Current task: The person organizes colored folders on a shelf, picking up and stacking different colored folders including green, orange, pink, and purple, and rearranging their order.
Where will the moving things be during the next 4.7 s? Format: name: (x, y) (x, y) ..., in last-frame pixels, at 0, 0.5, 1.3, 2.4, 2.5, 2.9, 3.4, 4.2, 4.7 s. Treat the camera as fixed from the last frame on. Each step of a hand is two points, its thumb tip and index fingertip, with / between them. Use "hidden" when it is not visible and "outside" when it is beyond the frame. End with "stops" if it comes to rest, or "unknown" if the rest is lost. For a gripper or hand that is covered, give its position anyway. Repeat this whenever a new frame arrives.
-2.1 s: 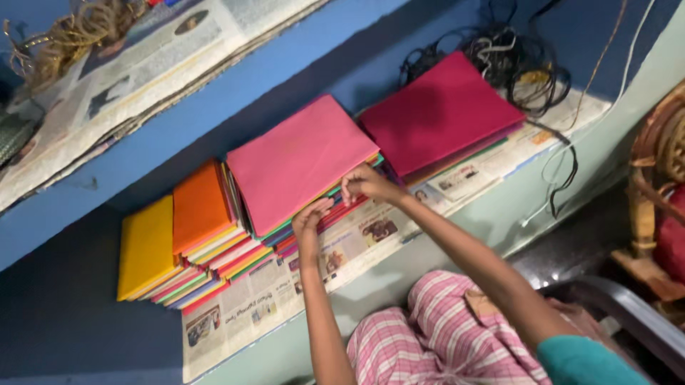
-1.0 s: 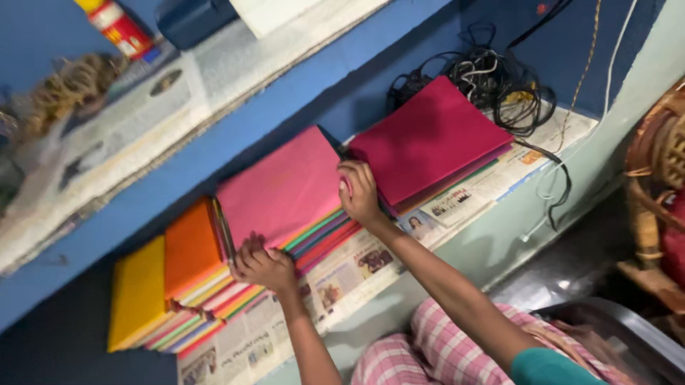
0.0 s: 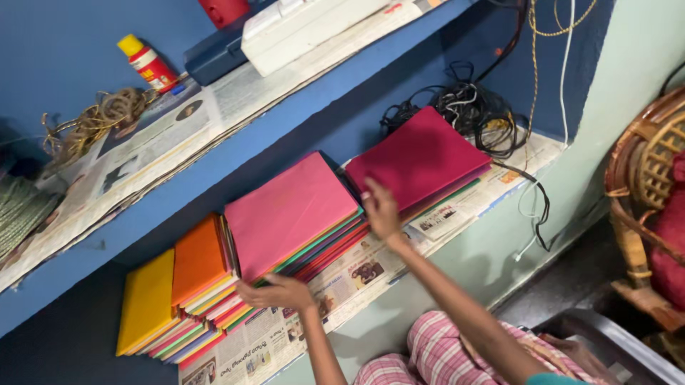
crimson folder: (418, 159) (409, 156) (416, 157) (253, 184) (270, 191) (271, 196) (290, 217) stops
left hand: (271, 271)/(248, 274) (403, 213)/(400, 197) (404, 198)/(407, 187) (230, 231)/(226, 220) (251, 238)/(246, 230) (248, 261)/(253, 243) (275, 280)/(271, 258) (316, 266)/(304, 253) (315, 266)/(303, 250)
right hand: (368, 194)/(369, 180) (447, 189)/(434, 182) (453, 173)/(443, 165) (319, 178)/(296, 166) (326, 189)/(304, 178) (333, 198)/(314, 196) (361, 213)/(342, 207) (357, 222)/(363, 189) (358, 219)/(367, 199)

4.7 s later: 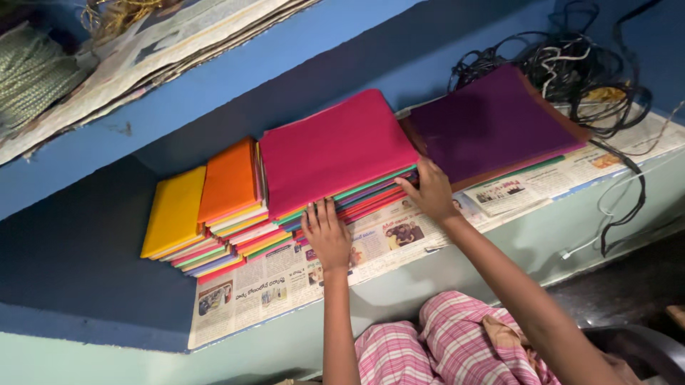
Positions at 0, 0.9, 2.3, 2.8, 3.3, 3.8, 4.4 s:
left hand: (337, 218)/(328, 199) (334, 219)/(328, 199) (332, 219)/(326, 199) (336, 218)/(326, 192) (342, 224)/(327, 189) (340, 221)/(324, 200) (337, 228)/(332, 216)
right hand: (396, 179)/(412, 159) (396, 178)/(414, 158) (396, 178)/(410, 169) (398, 178)/(411, 162) (409, 185)/(414, 154) (412, 195)/(407, 183) (412, 202)/(409, 189)

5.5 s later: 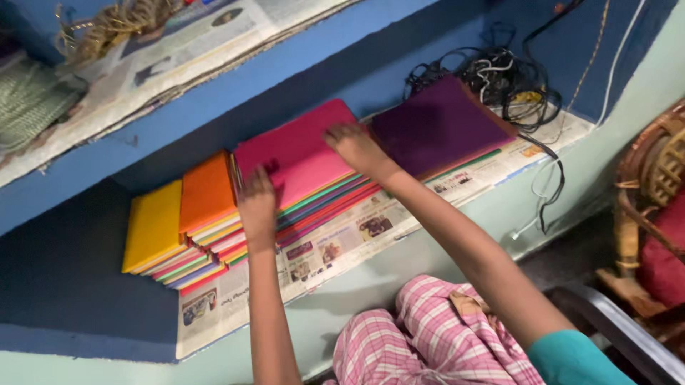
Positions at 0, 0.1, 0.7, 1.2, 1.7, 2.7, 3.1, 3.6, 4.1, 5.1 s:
dark purple folder: (441, 127) (441, 127) (441, 127) (443, 136) (442, 136) (354, 194) (298, 156) (302, 156) (299, 163) (313, 158)
left hand: (270, 190)/(260, 174) (269, 185)/(258, 165) (256, 231)/(244, 217) (425, 180)/(423, 168) (412, 179)/(414, 175) (248, 155)/(243, 150) (262, 211)/(261, 198) (266, 223)/(271, 212) (272, 227)/(272, 217) (273, 181)/(246, 177)
right hand: (341, 149)/(328, 138) (340, 142)/(327, 129) (396, 166)/(377, 153) (460, 168)/(447, 158) (465, 177)/(454, 161) (381, 108)/(371, 98) (362, 162)/(345, 153) (376, 162)/(356, 155) (355, 165)/(351, 160) (358, 130)/(365, 119)

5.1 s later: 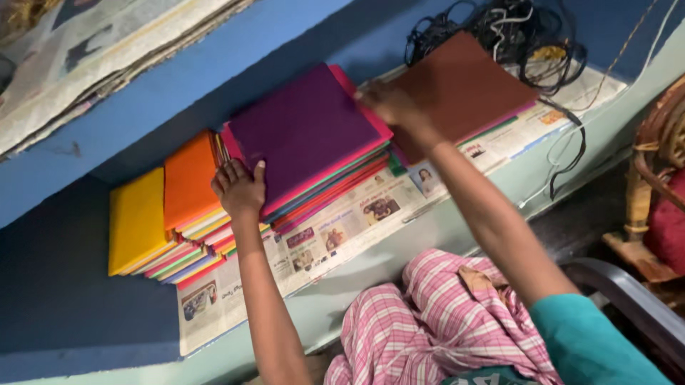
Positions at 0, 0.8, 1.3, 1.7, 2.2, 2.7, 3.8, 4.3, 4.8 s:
brown folder: (460, 91) (460, 91) (453, 113) (453, 97) (519, 174) (276, 112) (293, 117) (265, 99) (302, 141)
left hand: (263, 164)/(233, 159) (294, 316)/(283, 301) (441, 167)/(450, 151) (430, 143)/(432, 141) (396, 165)/(386, 155) (189, 161)/(190, 163) (269, 155)/(264, 151) (203, 137)/(204, 131) (255, 211)/(254, 187)
right hand: (357, 102)/(363, 87) (391, 107)/(379, 108) (494, 144)/(485, 134) (496, 126)/(485, 109) (593, 102)/(573, 76) (356, 83)/(351, 72) (332, 90)/(319, 83) (322, 83)/(310, 73) (377, 142)/(353, 129)

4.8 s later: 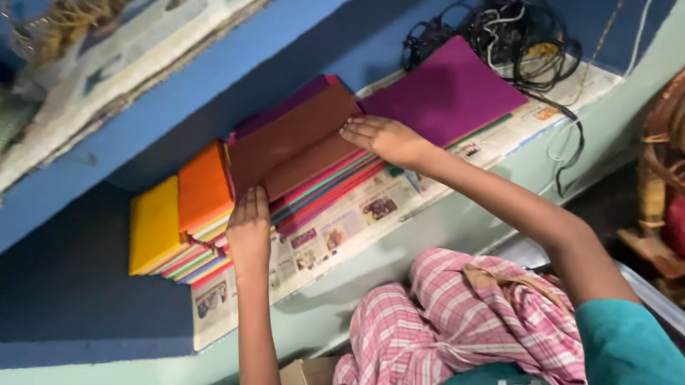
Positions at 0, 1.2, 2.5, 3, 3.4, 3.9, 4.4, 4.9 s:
brown folder: (296, 144) (272, 120) (287, 141) (298, 150) (298, 158) (297, 129) stops
left hand: (258, 212)/(257, 189) (206, 167)/(204, 166) (239, 206)/(237, 194) (245, 225)/(249, 208) (256, 235)/(254, 220) (298, 159)/(279, 146) (264, 154)/(252, 143) (274, 142)/(256, 138)
right hand: (370, 143)/(346, 131) (352, 83)/(343, 76) (358, 127)/(356, 123) (382, 146)/(375, 141) (388, 152)/(376, 145) (327, 137)/(324, 117) (334, 89)/(350, 67) (340, 105)/(343, 84)

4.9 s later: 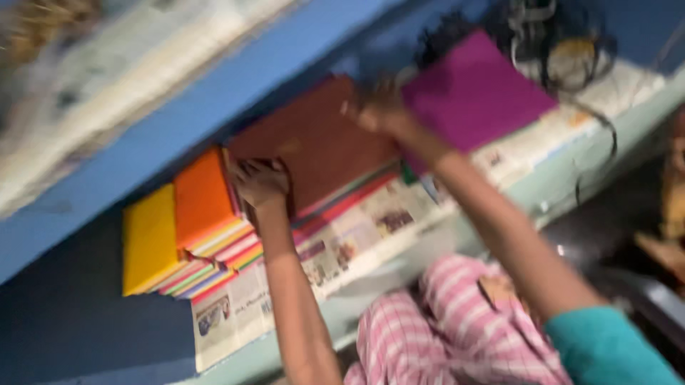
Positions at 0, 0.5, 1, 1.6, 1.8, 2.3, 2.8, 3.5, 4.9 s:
magenta-purple folder: (476, 94) (439, 115) (458, 104) (533, 313) (324, 164) (326, 155) (316, 159) (315, 165) (315, 165)
left hand: (277, 152)/(257, 146) (422, 163)/(420, 162) (428, 156)/(429, 149) (336, 216)/(335, 200) (234, 151)/(221, 141) (271, 234)/(278, 218) (260, 247)/(259, 223) (303, 154)/(287, 142) (276, 153)/(256, 145)
right hand: (348, 111)/(351, 87) (498, 141)/(491, 127) (508, 111)/(497, 106) (521, 138)/(513, 115) (376, 58)/(378, 45) (398, 166)/(378, 155) (394, 167)/(379, 158) (305, 163)/(296, 144) (316, 126)/(336, 94)

